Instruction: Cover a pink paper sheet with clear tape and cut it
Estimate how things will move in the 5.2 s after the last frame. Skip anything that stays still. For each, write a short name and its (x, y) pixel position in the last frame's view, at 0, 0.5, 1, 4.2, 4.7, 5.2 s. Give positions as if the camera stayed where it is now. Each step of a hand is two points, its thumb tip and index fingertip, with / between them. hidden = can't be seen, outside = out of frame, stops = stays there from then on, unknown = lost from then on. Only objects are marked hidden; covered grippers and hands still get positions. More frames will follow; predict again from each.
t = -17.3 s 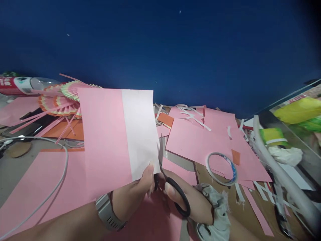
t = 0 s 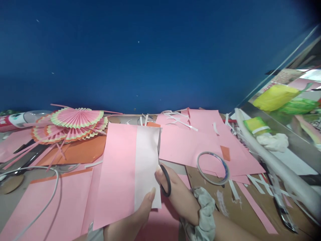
black-handled scissors: (161, 165) (162, 165) (163, 164) (166, 161) stops
right hand: (155, 168)/(144, 163) (156, 167)/(145, 164) (156, 165)/(145, 168) (162, 162)/(151, 170) (162, 159)/(148, 166) (162, 159)/(149, 164)

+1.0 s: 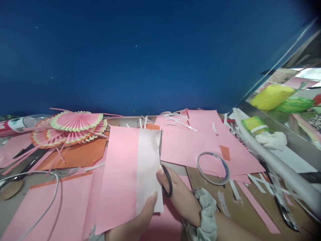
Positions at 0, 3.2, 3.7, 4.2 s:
black-handled scissors: (163, 167) (166, 163) stops
right hand: (156, 168)/(146, 171) (162, 165)/(151, 174) stops

